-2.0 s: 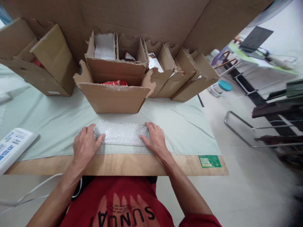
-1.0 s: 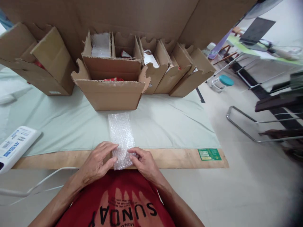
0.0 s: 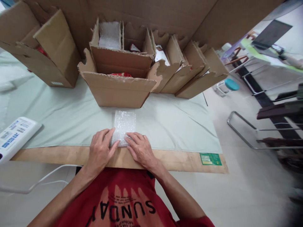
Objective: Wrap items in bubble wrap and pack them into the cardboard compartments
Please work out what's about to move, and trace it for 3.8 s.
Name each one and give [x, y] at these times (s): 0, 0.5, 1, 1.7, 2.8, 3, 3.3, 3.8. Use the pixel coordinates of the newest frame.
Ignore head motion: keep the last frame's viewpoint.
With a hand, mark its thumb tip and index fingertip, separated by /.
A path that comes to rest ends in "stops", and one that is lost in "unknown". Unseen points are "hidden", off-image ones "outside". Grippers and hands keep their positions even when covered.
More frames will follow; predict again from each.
clear bubble wrap sheet: [124, 128] [122, 133] [120, 133] [131, 142] [140, 87] [141, 77] [141, 77] [134, 90]
cardboard box with red snack packets: [121, 80] [121, 80] [121, 80] [121, 80] [121, 80] [121, 80] [123, 82] [105, 97]
left hand: [117, 140]/[116, 130] [112, 139]/[113, 134] [111, 139]/[108, 132] [128, 142]/[130, 130] [116, 100]/[114, 75] [109, 99]/[88, 73] [105, 89]/[96, 75] [90, 106]/[78, 95]
right hand: [128, 146]/[123, 139] [133, 143]/[129, 136] [127, 137]/[122, 133] [132, 139]/[131, 139] [140, 79]/[142, 81] unknown

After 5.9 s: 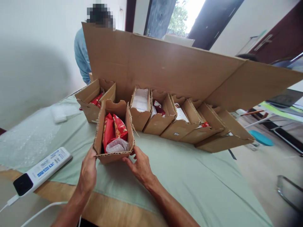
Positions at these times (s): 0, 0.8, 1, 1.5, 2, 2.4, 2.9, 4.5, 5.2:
clear bubble wrap sheet: [117, 146] [115, 121] [117, 114] hidden hidden hidden hidden hidden hidden
cardboard box with red snack packets: [115, 134] [113, 115] [114, 111] [118, 106] [115, 105] stops
cardboard box with red and white snack packets: [95, 100] [95, 100] [95, 100] [95, 100] [97, 100] [86, 120] [150, 131] stops
right hand: [125, 157]/[127, 146] [126, 151]/[122, 146] [126, 151]/[122, 148] [128, 150]/[123, 148] [94, 110]/[93, 101] [92, 135]/[86, 135] [183, 150]/[179, 140] [159, 165]/[156, 160] [63, 123]/[57, 123]

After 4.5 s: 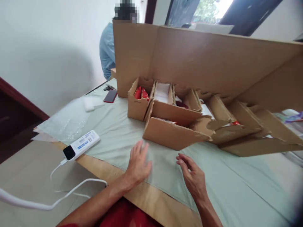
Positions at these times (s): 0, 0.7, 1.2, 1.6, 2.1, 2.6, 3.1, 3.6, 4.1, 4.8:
clear bubble wrap sheet: [92, 103] [92, 103] [92, 102] [125, 140] [164, 162] [170, 170] [156, 174] [161, 171] [158, 176] [155, 175]
left hand: [148, 160]/[147, 144] [153, 171]/[153, 158] unknown
right hand: [178, 158]/[175, 155] [93, 112]/[89, 112] [94, 99]/[95, 101] [138, 129]/[144, 136] [201, 171]/[200, 173] [214, 181]/[211, 184] [172, 189]/[170, 182] [184, 161]/[184, 167] [182, 187]/[176, 184] [186, 187]/[183, 182]

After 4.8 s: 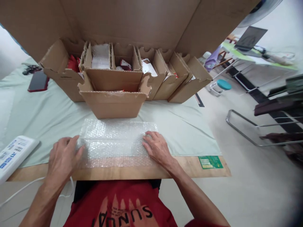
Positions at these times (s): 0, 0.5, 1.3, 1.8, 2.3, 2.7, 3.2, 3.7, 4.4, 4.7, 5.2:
clear bubble wrap sheet: [118, 144] [117, 144] [119, 145] [118, 145] [122, 141] [124, 139] [121, 137] [120, 138] [97, 146] [97, 144] [83, 129]
left hand: [82, 144]/[81, 137] [106, 139]/[101, 128] [103, 146]/[97, 133] [109, 169]/[112, 147] [97, 146]/[102, 141] [92, 140]/[91, 135] [88, 136]/[83, 126] [89, 137]/[81, 130] [76, 109]/[71, 104] [92, 144]/[97, 140] [81, 148]/[80, 137]
right hand: [144, 141]/[142, 138] [135, 137]/[137, 124] [155, 145]/[156, 134] [152, 155]/[145, 153] [157, 167]/[153, 142] [158, 140]/[157, 139] [157, 138]/[157, 140] [154, 136]/[157, 130] [110, 171]/[112, 172] [109, 168]/[109, 157] [91, 125]/[89, 128]

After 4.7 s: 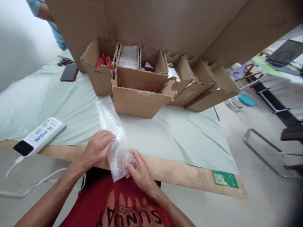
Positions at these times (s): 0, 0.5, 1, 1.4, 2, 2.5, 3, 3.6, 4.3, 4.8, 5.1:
clear bubble wrap sheet: [115, 137] [105, 121] [107, 121] [108, 123] [108, 128] [110, 127] [109, 134] [111, 131] [133, 143] [187, 89] [159, 85]
left hand: [111, 137]/[115, 134] [101, 138]/[99, 128] [104, 135]/[99, 125] [106, 148]/[108, 141] [100, 147]/[106, 142] [102, 137]/[102, 135] [99, 144]/[101, 137] [99, 137]/[97, 131] [128, 145]/[133, 125] [120, 100]/[125, 98] [119, 102]/[125, 100]
right hand: [124, 162]/[124, 152] [115, 119]/[111, 121] [120, 143]/[113, 137] [121, 142]/[114, 139] [117, 148]/[113, 142] [117, 135]/[116, 127] [114, 142]/[110, 137] [115, 134]/[111, 129] [134, 145]/[132, 143] [196, 88]/[194, 87] [163, 83]/[162, 82]

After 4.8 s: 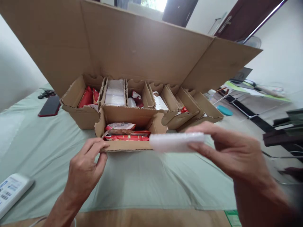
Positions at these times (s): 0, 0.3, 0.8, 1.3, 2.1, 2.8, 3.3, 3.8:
cardboard box with red and white snack packets: [131, 131] [128, 131] [125, 129] [128, 131] [146, 153] [80, 162] [38, 137] [48, 110]
clear bubble wrap sheet: [176, 143] [146, 120] [142, 125] [143, 125] [164, 147] [106, 161] [58, 141] [62, 109]
left hand: [102, 147]/[109, 143] [102, 149]/[109, 145] [99, 146]/[90, 131] unknown
right hand: [186, 140]/[183, 135] [149, 117]/[149, 115] [153, 121]/[150, 119] [148, 148]/[151, 124] [157, 177]/[158, 157] [116, 187]/[122, 160] [68, 159]/[68, 144] [80, 155]/[78, 138]

